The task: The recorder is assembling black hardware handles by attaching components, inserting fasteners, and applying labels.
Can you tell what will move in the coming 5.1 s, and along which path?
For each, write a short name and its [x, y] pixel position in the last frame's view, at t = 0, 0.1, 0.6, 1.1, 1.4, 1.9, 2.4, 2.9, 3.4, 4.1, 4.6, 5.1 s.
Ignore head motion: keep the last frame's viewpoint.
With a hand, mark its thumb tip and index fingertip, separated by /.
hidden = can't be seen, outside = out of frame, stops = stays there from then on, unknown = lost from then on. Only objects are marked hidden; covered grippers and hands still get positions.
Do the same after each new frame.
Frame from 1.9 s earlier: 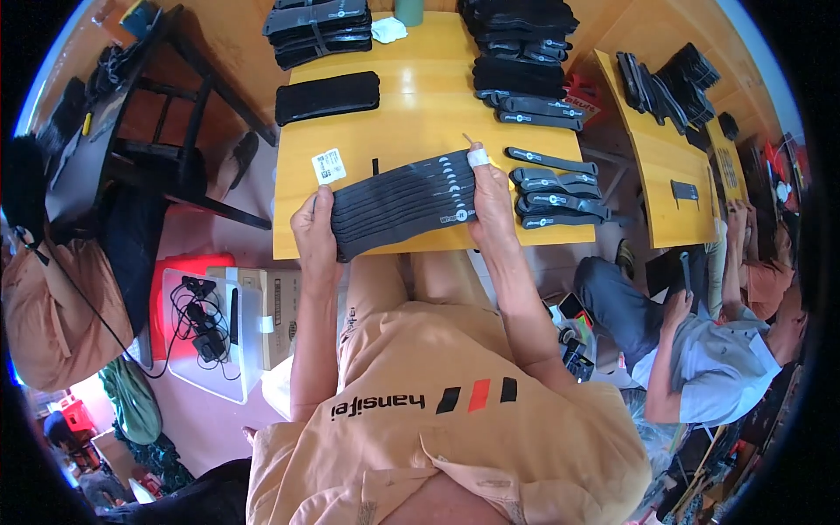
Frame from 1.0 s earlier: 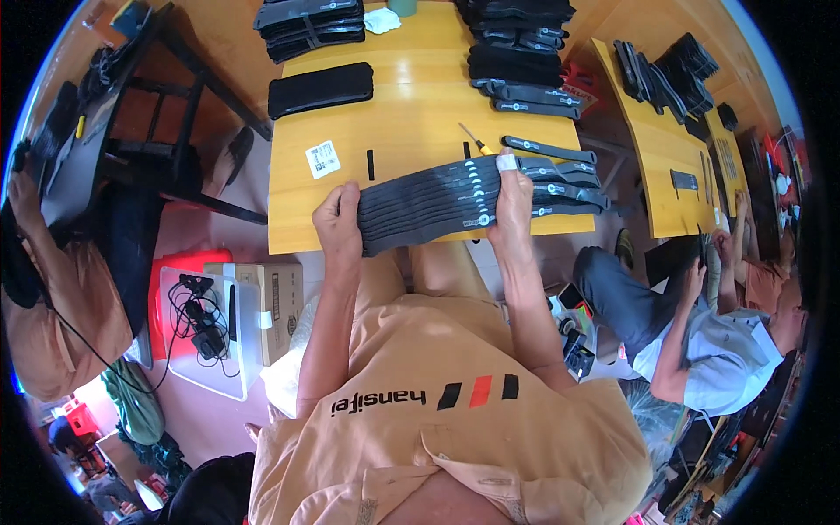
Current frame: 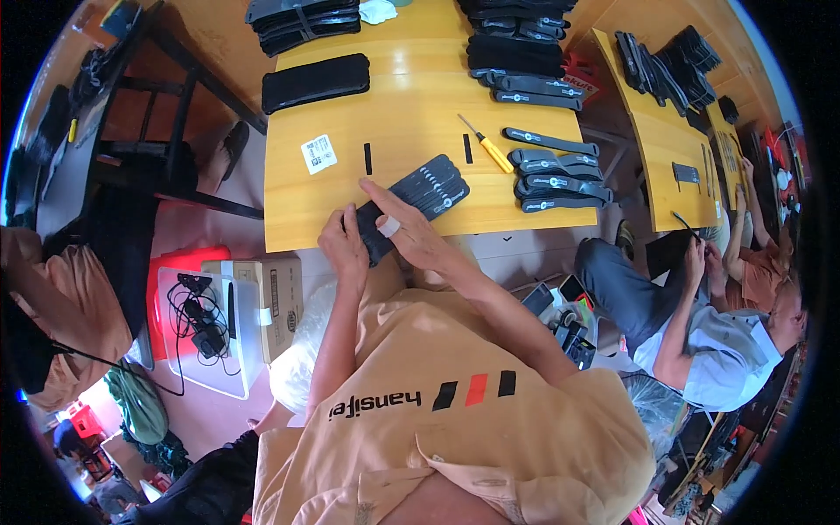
wide sheet of overlapping black straps: [412, 203] [410, 204] [399, 212] [405, 210] [402, 213] [377, 184] [319, 85] [321, 84] [322, 85] [311, 81] stops
left hand: [349, 205]/[351, 214] [349, 208]/[350, 214] [348, 208]/[350, 218] [334, 209]/[341, 224] [333, 200]/[353, 208] [306, 177]/[321, 172] [265, 85]/[267, 87] [269, 77]/[266, 78] [270, 82]/[268, 76] [291, 69]/[286, 51] [308, 85]/[298, 66] [292, 72]/[274, 46]
right hand: [380, 216]/[372, 182] [380, 218]/[375, 182] [434, 170]/[430, 145] [465, 155]/[451, 159] [466, 156]/[449, 168] [454, 138]/[438, 149] [376, 47]/[377, 58] [374, 56]/[382, 56] [383, 61]/[381, 60] [328, 73]/[327, 52] [326, 88]/[325, 63] [492, 103]/[482, 87]

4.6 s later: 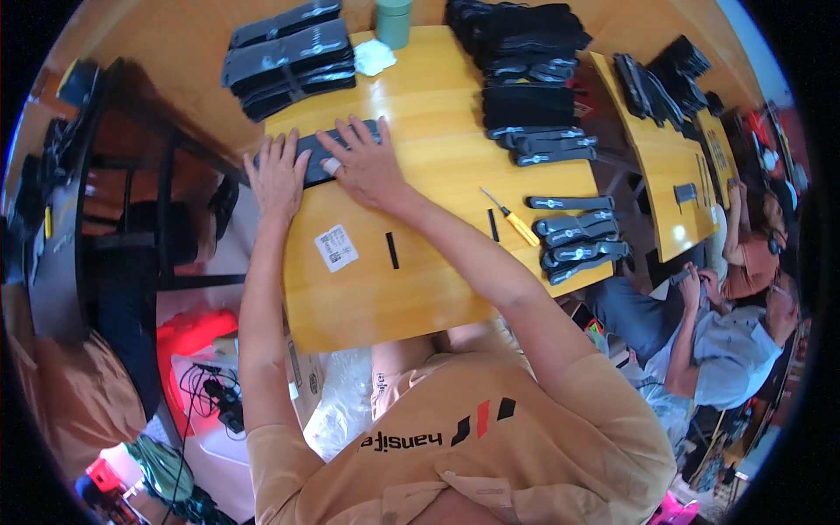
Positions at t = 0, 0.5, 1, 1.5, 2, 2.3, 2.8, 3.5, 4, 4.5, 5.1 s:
narrow stack of black straps: [571, 202] [571, 202] [558, 202] [570, 191] [631, 231] [514, 301] [349, 309] [351, 329] [360, 328] [347, 339] [343, 340]
yellow-handled screwdriver: [512, 218] [512, 218] [512, 218] [512, 218] [512, 218] [512, 218] [501, 202] [476, 314] [474, 342] stops
left hand: [307, 155]/[292, 131] [292, 151]/[265, 119] [542, 256]/[536, 222] [571, 263]/[573, 215] [577, 259]/[565, 241] [483, 325]/[500, 330] [351, 333]/[385, 327] [389, 337]/[397, 316] [405, 330]/[406, 304] [410, 335]/[403, 305] [417, 333]/[402, 305]
right hand: [330, 161]/[325, 131] [523, 183]/[512, 165] [578, 198]/[573, 182] [573, 192]/[567, 179] [625, 224]/[625, 202] [517, 297]/[498, 293] [511, 227]/[505, 200] [480, 325]/[463, 320] [483, 346]/[460, 329] [487, 347]/[460, 334] [479, 353]/[457, 329]

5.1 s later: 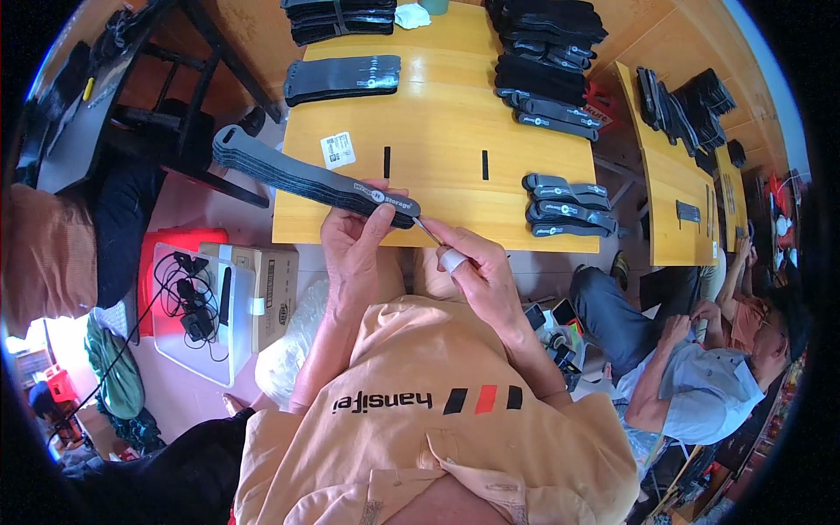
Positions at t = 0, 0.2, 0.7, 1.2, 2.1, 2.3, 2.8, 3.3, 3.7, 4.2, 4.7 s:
narrow stack of black straps: [316, 182] [313, 182] [325, 241] [324, 246] [315, 197] [338, 235] [340, 164] [371, 163] [380, 158] [402, 168] [447, 209]
yellow-handled screwdriver: [442, 247] [443, 247] [442, 268] [444, 253] [450, 256] [448, 263] [458, 243] [467, 250] [461, 251] [468, 257] [471, 280]
left hand: [387, 207]/[381, 183] [392, 209]/[382, 185] [410, 218]/[399, 196] [407, 215]/[400, 193] [421, 213]/[403, 186] [420, 213]/[410, 191] [415, 213]/[409, 186] [418, 214]/[420, 193] [430, 234]/[423, 194] [431, 238]/[436, 207] [445, 281]/[462, 254]
right hand: [445, 257]/[428, 222] [445, 257]/[428, 223] [443, 251]/[429, 208] [455, 248]/[442, 192] [450, 250]/[432, 203] [444, 250]/[427, 205] [463, 252]/[441, 203] [466, 248]/[440, 217] [462, 249]/[437, 221] [462, 257]/[436, 237] [450, 291]/[455, 281]

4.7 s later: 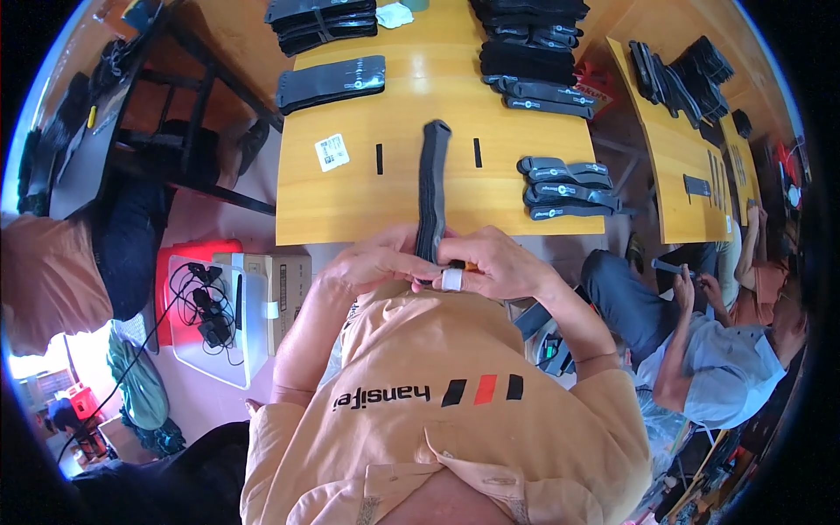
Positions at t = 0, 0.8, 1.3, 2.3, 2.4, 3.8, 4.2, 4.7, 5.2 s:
narrow stack of black straps: [432, 197] [439, 217] [454, 290] [320, 178] [320, 177] [318, 167] stops
yellow-handled screwdriver: [463, 266] [463, 266] [654, 200] [606, 143] [604, 145] [500, 161] [498, 137] stops
single black strap with white logo: hidden [443, 211] [607, 200] [503, 93] [499, 92] [410, 159] [425, 140] stops
left hand: [436, 269]/[455, 242] [433, 262]/[446, 252] [382, 340]/[424, 331] [329, 214]/[314, 204] [327, 211]/[313, 203] [357, 156]/[363, 152] [376, 138]/[377, 139] stops
right hand: [442, 279]/[448, 268] [453, 250]/[455, 265] [678, 152]/[668, 145] [582, 132]/[580, 116] [579, 136]/[576, 121] [476, 165]/[476, 164] [480, 140]/[480, 140] stops

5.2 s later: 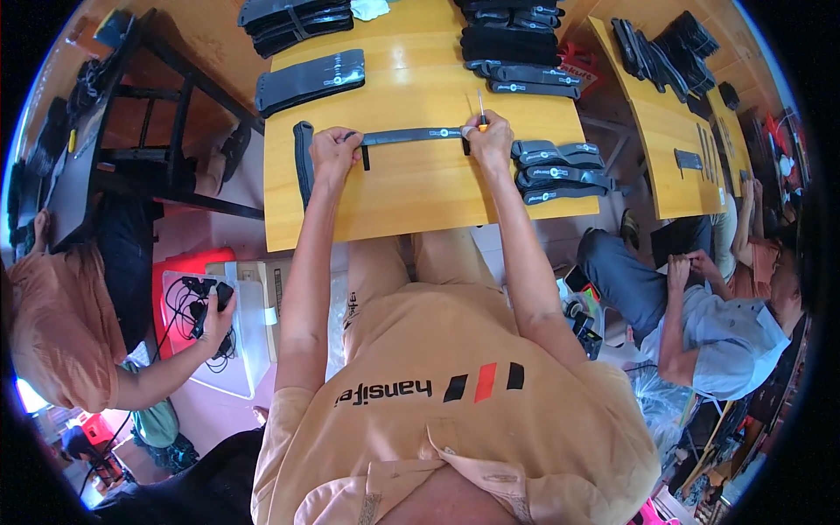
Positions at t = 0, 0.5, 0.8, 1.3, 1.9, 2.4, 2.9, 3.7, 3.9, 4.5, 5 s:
narrow stack of black straps: [303, 171] [303, 171] [303, 171] [303, 171] [298, 193] [347, 183] [304, 197] [269, 221] [270, 249] [358, 313] [298, 294]
yellow-handled screwdriver: [483, 123] [484, 125] [485, 124] [481, 124] [441, 189] [432, 208] [434, 249] [438, 261] [441, 264] [433, 250] [436, 238]
left hand: [360, 135]/[359, 138] [357, 136]/[354, 138] [358, 136]/[347, 133] [354, 140]/[348, 138] [310, 177]/[296, 184] [367, 191]/[378, 189] [353, 185]/[364, 181] [367, 203]/[352, 189] [378, 212]/[356, 192] [409, 222]/[392, 199] [403, 224]/[387, 199]
right hand: [469, 126]/[473, 127] [467, 129]/[472, 128] [468, 128]/[473, 127] [473, 119]/[476, 123] [425, 184]/[422, 176] [403, 216]/[395, 198] [436, 247]/[412, 200] [431, 252]/[412, 198] [430, 248]/[412, 197] [430, 242]/[418, 193] [438, 234]/[422, 183]

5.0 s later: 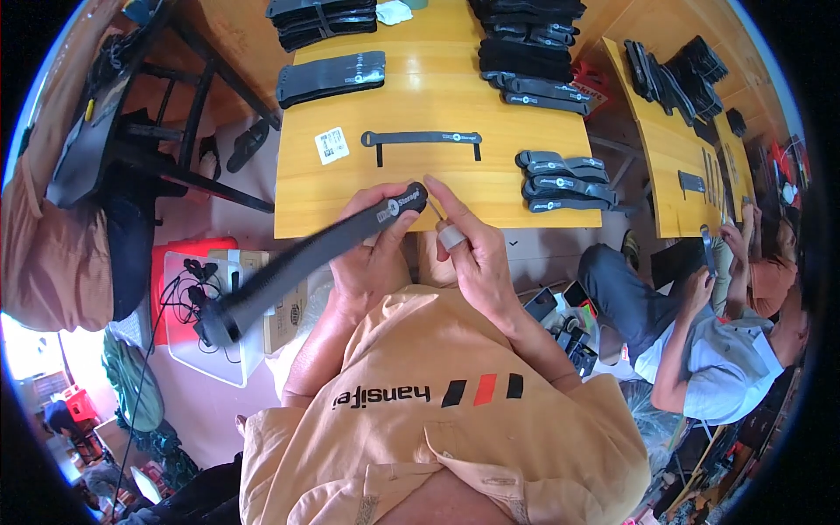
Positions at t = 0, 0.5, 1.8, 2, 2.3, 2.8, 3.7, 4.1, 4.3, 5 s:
narrow stack of black straps: [315, 252] [311, 164] [382, 148] [389, 143] [388, 153] [443, 193] [469, 213] [429, 269] [335, 209] [326, 172]
yellow-handled screwdriver: [445, 230] [451, 223] [460, 234] [468, 244] [481, 228] [468, 265] [492, 244] [675, 168] [685, 156] [621, 158]
single black strap with white logo: hidden hidden hidden hidden hidden hidden [475, 209] [641, 137] [680, 116] [555, 103]
left hand: [414, 213]/[402, 187] [397, 197]/[394, 180] [417, 206]/[424, 185] [417, 216]/[426, 190] [414, 207]/[423, 194] [441, 257]/[452, 239] [451, 244]/[466, 254] [374, 312]/[388, 322] [325, 255]/[340, 252] [327, 195]/[312, 188]
right hand: [446, 227]/[435, 176] [455, 224]/[431, 182] [459, 233]/[431, 203] [458, 231]/[429, 209] [459, 223]/[448, 201] [450, 266]/[453, 274] [482, 223]/[489, 248] [707, 136]/[704, 156] [712, 125]/[704, 139] [591, 144]/[591, 130]

